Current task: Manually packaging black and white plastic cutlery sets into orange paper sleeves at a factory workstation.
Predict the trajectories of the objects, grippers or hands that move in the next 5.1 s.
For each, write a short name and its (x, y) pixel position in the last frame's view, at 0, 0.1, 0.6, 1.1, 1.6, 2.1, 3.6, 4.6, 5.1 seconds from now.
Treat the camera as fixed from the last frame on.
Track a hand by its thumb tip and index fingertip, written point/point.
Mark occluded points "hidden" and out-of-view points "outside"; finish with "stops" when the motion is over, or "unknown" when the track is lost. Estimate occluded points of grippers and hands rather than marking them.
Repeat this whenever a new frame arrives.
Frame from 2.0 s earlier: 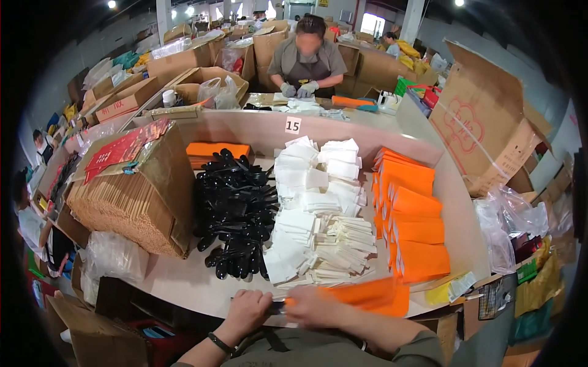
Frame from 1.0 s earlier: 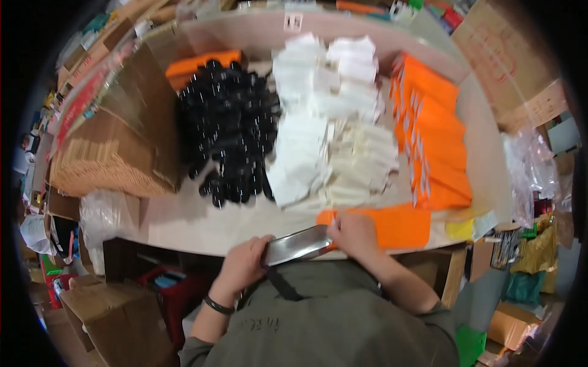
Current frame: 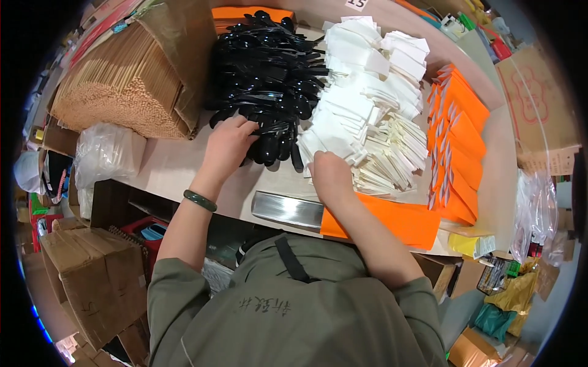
black plastic spoon: hidden hidden (246, 156) (244, 178) (292, 179) (285, 173) (287, 211) (287, 211) hidden
white folded napkin: hidden hidden (326, 148) (316, 160) (305, 194) (296, 203) (306, 203) (306, 203) hidden
paper-wrapped toothpick: (311, 162) (306, 158) (303, 152) (286, 197) (286, 197) hidden hidden hidden hidden
pair of wooden chopsticks: hidden hidden hidden hidden hidden hidden (125, 93) (273, 205) hidden
left hand: (253, 138)/(255, 129) (253, 138)/(254, 129) (251, 160)/(246, 152) (250, 183)/(245, 177) (292, 188)/(284, 186) (274, 183)/(271, 177) (138, 82)/(137, 78) (225, 201)/(229, 198) (311, 219)/(307, 202)
right hand: (313, 164)/(319, 166) (313, 163)/(320, 166) (315, 163)/(324, 165) (316, 171)/(325, 174) (323, 203)/(328, 201) (313, 215)/(314, 203) (323, 229)/(308, 214) (330, 230)/(311, 216) (312, 225)/(318, 210)

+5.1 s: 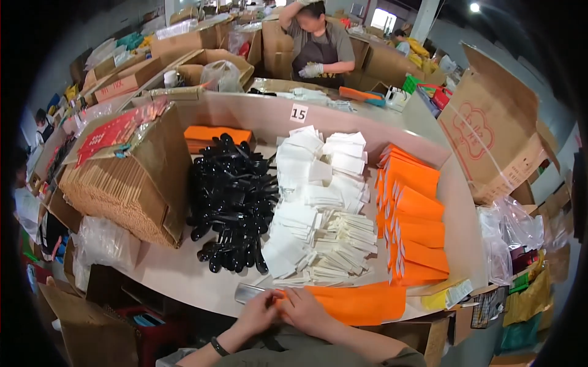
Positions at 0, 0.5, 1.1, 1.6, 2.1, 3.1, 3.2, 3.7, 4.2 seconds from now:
metal loading scoop: (250, 295) (286, 284) (281, 290) (268, 302) (248, 296) stops
orange paper sleeve: (349, 303) (395, 264) (411, 260) (411, 260) (411, 260) hidden hidden hidden hidden
orange paper sleeve: hidden (340, 302) (357, 301) (341, 301) stops
black plastic spoon: hidden hidden hidden hidden hidden (217, 273) (222, 281) (250, 296) (250, 296)
paper-wrapped toothpick: hidden hidden hidden hidden (347, 254) (256, 296) hidden hidden hidden
left hand: (282, 311)/(278, 298) (257, 300)/(252, 282) (257, 314)/(253, 294) (263, 291)/(254, 258) (224, 249)/(226, 225) (214, 280)/(215, 273) (217, 285)/(218, 278) (233, 301)/(238, 293) (129, 185)/(125, 179)
right hand: (283, 316)/(285, 303) (331, 276)/(336, 274) (310, 310)/(321, 311) (308, 282)/(315, 282) (350, 260)/(351, 256) (270, 302)/(272, 299) (260, 301)/(265, 299) (296, 277)/(295, 260) (278, 317)/(269, 305)

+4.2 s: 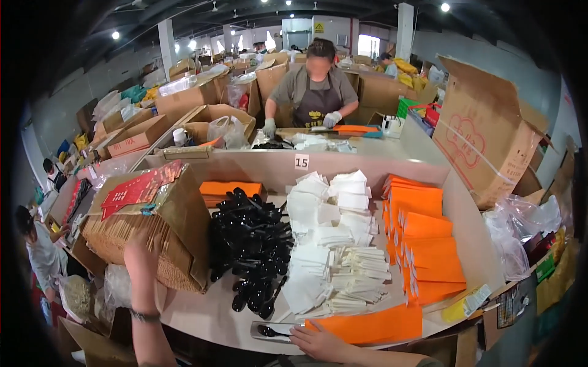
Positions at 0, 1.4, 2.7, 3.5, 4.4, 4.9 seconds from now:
metal loading scoop: (277, 332) (277, 332) (303, 340) (281, 334) stops
orange paper sleeve: (366, 328) (362, 327) (426, 276) (426, 276) hidden hidden
black plastic spoon: hidden hidden hidden (246, 283) (265, 319) (282, 337)
white folded napkin: hidden hidden hidden (301, 293) (278, 333) (292, 330)
paper-wrapped toothpick: hidden hidden hidden (316, 279) (285, 343) hidden
pair of wooden chopsticks: (147, 234) (295, 324) hidden hidden hidden hidden
left hand: (153, 239)/(149, 233) (302, 334)/(296, 323) (278, 358)/(277, 336) (249, 285)/(245, 280) (260, 327)/(258, 324) (236, 321)/(237, 313)
right hand: (302, 348)/(292, 338) (312, 345)/(310, 330) (331, 330)/(337, 331) (316, 290)/(318, 290) (293, 338)/(295, 331) (306, 349)/(294, 340)

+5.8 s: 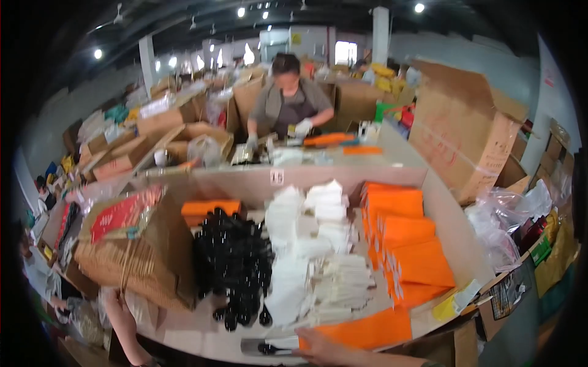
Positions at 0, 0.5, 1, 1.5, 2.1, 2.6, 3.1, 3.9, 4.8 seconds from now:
metal loading scoop: (270, 347) (270, 347) (270, 347) (288, 339) (306, 330) (296, 325) (285, 350) (272, 341) (272, 341)
orange paper sleeve: (358, 332) (358, 332) (358, 332) (349, 327) (423, 252) stops
orange paper sleeve: hidden hidden hidden hidden (358, 332) (367, 325) (365, 327) (359, 327) (359, 327)
black plastic spoon: hidden hidden hidden hidden hidden hidden hidden (234, 300) (265, 319)
white folded napkin: hidden hidden hidden hidden hidden hidden hidden (283, 301) (271, 343)
pair of wooden chopsticks: (127, 266) (259, 337) (276, 332) hidden hidden hidden hidden hidden hidden
left hand: (123, 291)/(122, 284) (225, 338)/(228, 336) (275, 338)/(263, 332) (288, 335)/(288, 329) (294, 362)/(287, 349) (281, 349)/(268, 336) (269, 357)/(271, 341) (230, 302)/(230, 293) (251, 326)/(252, 319)
right hand: (300, 356)/(292, 344) (308, 350)/(295, 343) (298, 350)/(296, 337) (299, 346)/(298, 338) (353, 319)/(354, 307) (310, 338)/(324, 335) (301, 341)/(310, 342) (290, 308)/(296, 308) (280, 349)/(281, 343)

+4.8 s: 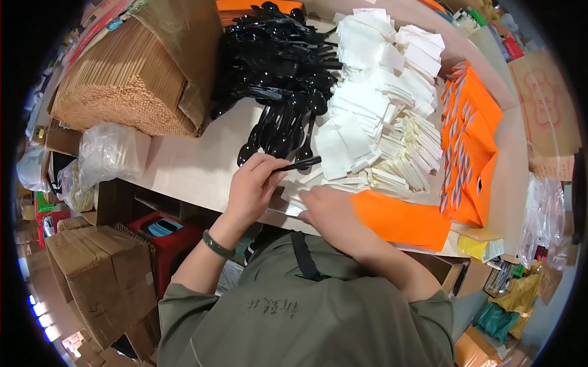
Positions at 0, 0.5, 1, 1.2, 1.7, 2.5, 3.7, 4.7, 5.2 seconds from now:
metal loading scoop: (287, 204) (287, 204) (287, 204) (287, 204) (287, 204) (287, 204) (315, 209) (305, 205) (305, 205)
orange paper sleeve: (397, 220) (397, 220) (397, 220) (397, 220) (397, 220) (404, 222) (482, 192) hidden hidden
orange paper sleeve: hidden hidden hidden hidden hidden hidden (413, 219) (399, 222) (399, 222)
black plastic spoon: (294, 166) (290, 207) (290, 207) (290, 207) (290, 207) hidden hidden hidden hidden
black plastic spoon: hidden (258, 151) (241, 162) (241, 162) (241, 162) (241, 162) (241, 162) (248, 157) (247, 171)
white folded napkin: (296, 204) (307, 194) (310, 199) (310, 199) (310, 199) hidden hidden hidden hidden
paper-wrapped toothpick: hidden hidden hidden hidden hidden hidden hidden (403, 174) (370, 182)
pair of wooden chopsticks: hidden hidden (123, 62) (124, 57) (114, 129) hidden hidden hidden hidden
left hand: (280, 177)/(285, 165) (248, 183)/(250, 174) (133, 70)/(129, 68) (133, 62)/(130, 63) (132, 156)/(136, 159) (330, 221)/(327, 192) (277, 228)/(279, 201) (249, 171)/(242, 166) (253, 186)/(240, 177)
right hand: (307, 216)/(311, 208) (328, 224)/(319, 208) (323, 228)/(315, 216) (329, 229)/(322, 215) (341, 227)/(329, 213) (328, 225)/(333, 207) (354, 208)/(361, 214) (394, 176)/(397, 175) (354, 143)/(358, 145)

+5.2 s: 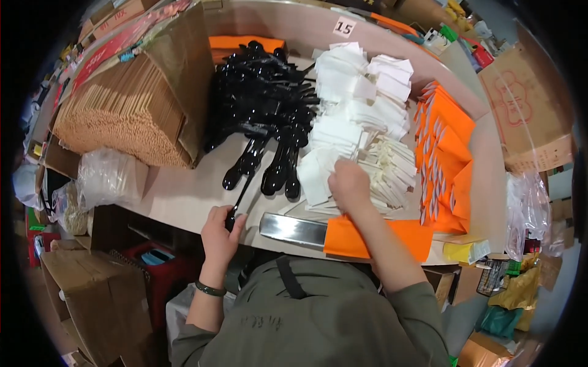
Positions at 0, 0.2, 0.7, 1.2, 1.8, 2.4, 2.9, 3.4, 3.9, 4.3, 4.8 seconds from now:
metal loading scoop: (294, 230) (294, 230) (294, 230) (294, 230) (294, 230) (294, 230) (297, 238) (297, 225) (297, 231) (366, 251) (314, 226)
orange paper sleeve: (379, 239) (379, 239) (379, 239) (379, 239) (379, 239) (379, 239) (388, 242) (449, 218) (458, 130) (456, 121) (456, 121)
black plastic spoon: (238, 204) (223, 212) (267, 216) (283, 232) (283, 232) hidden hidden hidden hidden hidden hidden
white folded napkin: (319, 172) (298, 203) (292, 228) (299, 227) (299, 227) hidden hidden hidden hidden hidden hidden
paper-wrapped toothpick: (351, 207) (334, 213) (294, 225) hidden hidden hidden hidden hidden hidden hidden hidden
pair of wooden chopsticks: hidden hidden hidden hidden (127, 111) (291, 217) hidden hidden hidden hidden hidden
left hand: (243, 217)/(231, 209) (232, 221)/(224, 211) (259, 222)/(258, 213) (143, 116)/(139, 103) (119, 154)/(121, 150) (289, 222)/(277, 211) (291, 243)/(292, 220) (270, 247)/(264, 226) (272, 251)/(266, 228) (328, 278)/(335, 254) (283, 248)/(279, 225)
right hand: (334, 173)/(338, 174) (316, 220)/(317, 216) (315, 235)/(311, 221) (310, 252)/(300, 237) (311, 252)/(302, 240) (309, 250)/(309, 229) (308, 254)/(310, 241) (445, 222)/(455, 188) (443, 163)/(457, 133) (355, 249)/(350, 239) (341, 236)/(353, 241)

